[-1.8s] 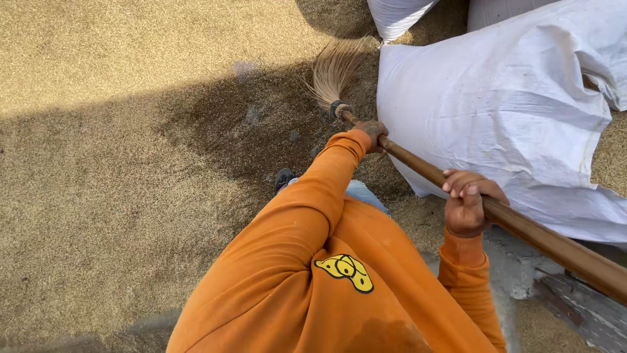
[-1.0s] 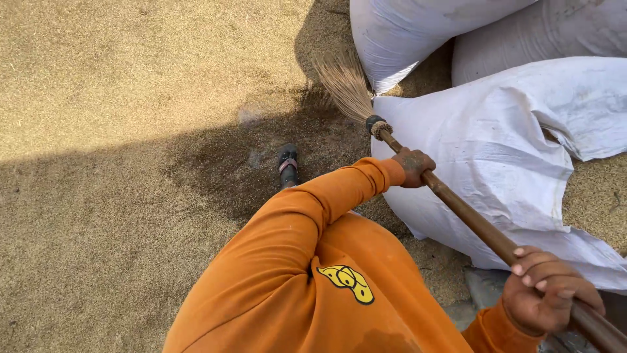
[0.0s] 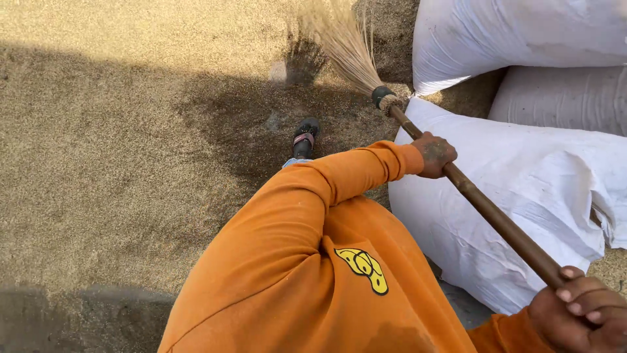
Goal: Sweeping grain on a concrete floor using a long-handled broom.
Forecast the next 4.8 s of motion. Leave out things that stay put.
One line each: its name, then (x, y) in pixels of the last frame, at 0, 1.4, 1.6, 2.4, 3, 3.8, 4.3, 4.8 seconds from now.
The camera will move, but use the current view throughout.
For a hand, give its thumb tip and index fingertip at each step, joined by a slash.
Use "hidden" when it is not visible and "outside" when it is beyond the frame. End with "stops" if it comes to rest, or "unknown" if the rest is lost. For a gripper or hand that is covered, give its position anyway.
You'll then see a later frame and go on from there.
long-handled stick broom: (454, 174) (391, 182) (280, 231) outside outside outside outside outside
left hand: (444, 173)/(439, 166) (386, 186)/(386, 175) (287, 222)/(287, 210) outside outside outside outside outside
right hand: (616, 309)/(585, 309) (537, 233)/(535, 235) (345, 272)/(346, 273) outside outside outside outside outside

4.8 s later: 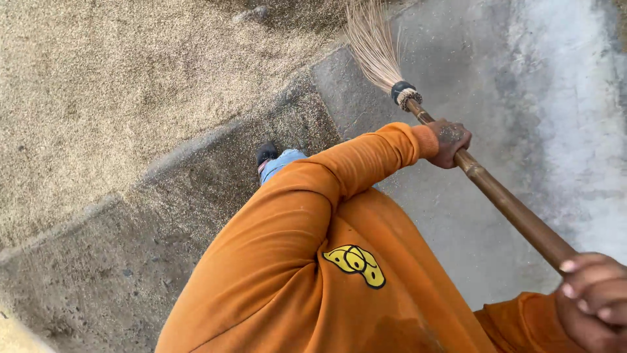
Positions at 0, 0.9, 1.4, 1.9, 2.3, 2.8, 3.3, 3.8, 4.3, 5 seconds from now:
long-handled stick broom: (466, 163) (253, 181) (248, 169) (324, 230) (202, 199) (216, 235) (166, 235) (176, 215) (251, 177) (245, 208)
left hand: (458, 162)/(458, 148) (253, 172)/(250, 160) (277, 183)/(272, 177) (332, 214)/(338, 206) (228, 184)/(232, 177) (213, 229)/(215, 220) (206, 217)/(213, 208) (186, 197)/(189, 189) (281, 218)/(284, 206) (242, 201)/(240, 188)
right hand: outside/(606, 310) (337, 250)/(334, 253) unknown

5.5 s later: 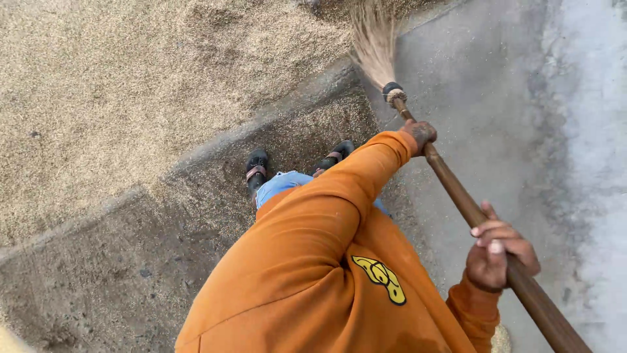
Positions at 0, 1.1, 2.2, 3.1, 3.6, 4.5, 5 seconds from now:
long-handled stick broom: (435, 160) (505, 144) (493, 131) (460, 145) (348, 157) (366, 183) (288, 168)
left hand: (424, 151)/(428, 141) (486, 144)/(490, 132) (475, 128)/(481, 118) (451, 143)/(446, 135) (344, 159)/(345, 150) (371, 174)/(375, 168) (287, 168)/(286, 152)
right hand: (500, 240)/(498, 245) outside outside outside (447, 208)/(447, 214) (410, 318)/(417, 316) (396, 239)/(389, 245)

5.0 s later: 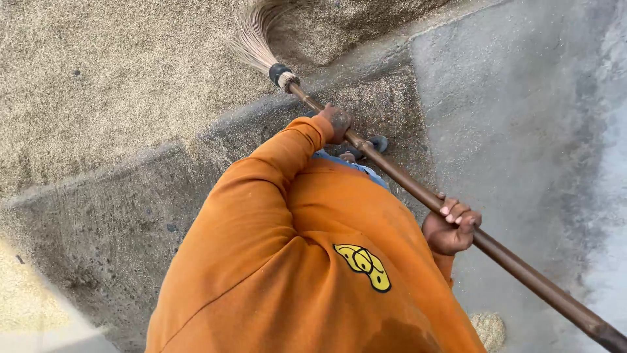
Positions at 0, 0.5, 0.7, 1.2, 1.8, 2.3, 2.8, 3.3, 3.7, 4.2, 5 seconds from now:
long-handled stick broom: (359, 143) (324, 136) (289, 151) (286, 189) (338, 125) (332, 230) (334, 97) (307, 178) (237, 127) (178, 45) (229, 93)
left hand: (346, 144)/(346, 128) (330, 133)/(319, 124) (300, 141)/(290, 138) (288, 169)/(286, 172) (333, 98)/(324, 100) (326, 212)/(330, 220) (324, 56)/(319, 59) (301, 159)/(299, 163) (257, 117)/(254, 117) (224, 42)/(219, 37) (252, 94)/(253, 91)
right hand: (475, 221)/(464, 226) (536, 253)/(528, 241) (502, 199)/(496, 191) (373, 132)/(382, 135) outside/(622, 124) (351, 175)/(356, 174) (543, 129)/(527, 108) (456, 116)/(451, 119) (264, 103)/(285, 107) (209, 149)/(262, 140) (232, 128)/(243, 138)

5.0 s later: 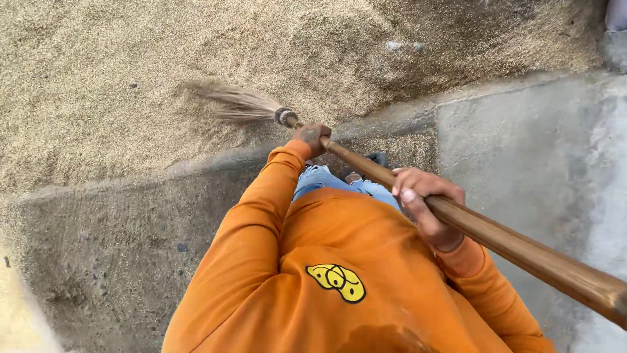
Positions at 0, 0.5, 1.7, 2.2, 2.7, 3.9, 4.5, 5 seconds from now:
long-handled stick broom: (336, 149) (343, 166) (214, 256) (223, 251) (72, 257) (103, 204) outside (113, 224)
left hand: (326, 145)/(326, 143) (338, 158)/(334, 144) (226, 223)/(223, 221) (254, 210)/(254, 202) (129, 232)/(124, 229) (164, 182)/(165, 177) (75, 232)/(64, 229) (169, 205)/(170, 201)
right hand: (400, 194)/(409, 203) (536, 275)/(545, 283) (295, 337)/(308, 328) outside (50, 327)/(75, 323) (8, 316)/(26, 321) outside (34, 329)/(42, 338)

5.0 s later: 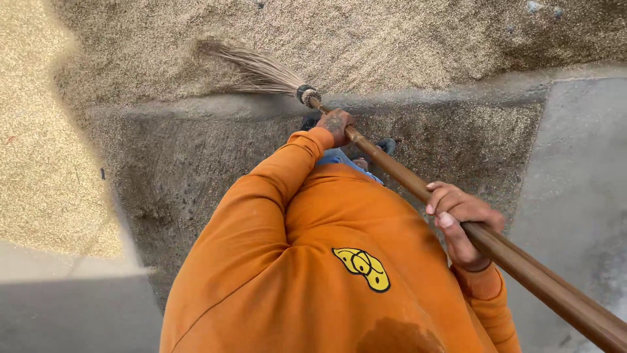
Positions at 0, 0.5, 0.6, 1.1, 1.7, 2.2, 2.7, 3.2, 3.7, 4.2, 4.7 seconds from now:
long-handled stick broom: (359, 139) (443, 129) (439, 131) (280, 129) (387, 103) (342, 110) (328, 132) (440, 130) (435, 170) (408, 147) (499, 145)
left hand: (349, 134)/(349, 130) (427, 122)/(433, 111) (423, 124)/(425, 112) (268, 112)/(256, 118) (379, 99)/(379, 93) (341, 94)/(335, 92) (325, 122)/(320, 119) (426, 122)/(424, 115) (412, 157)/(413, 143) (384, 139)/(383, 134) (464, 133)/(468, 121)
right hand: (437, 217)/(442, 226) (528, 305)/(526, 308) (534, 346)/(533, 343) (375, 177)/(388, 178) (428, 200)/(432, 203) (452, 292)/(455, 281) (381, 199)/(394, 205) (500, 233)/(505, 242) (621, 352)/(609, 347) (509, 214)/(514, 223) outside

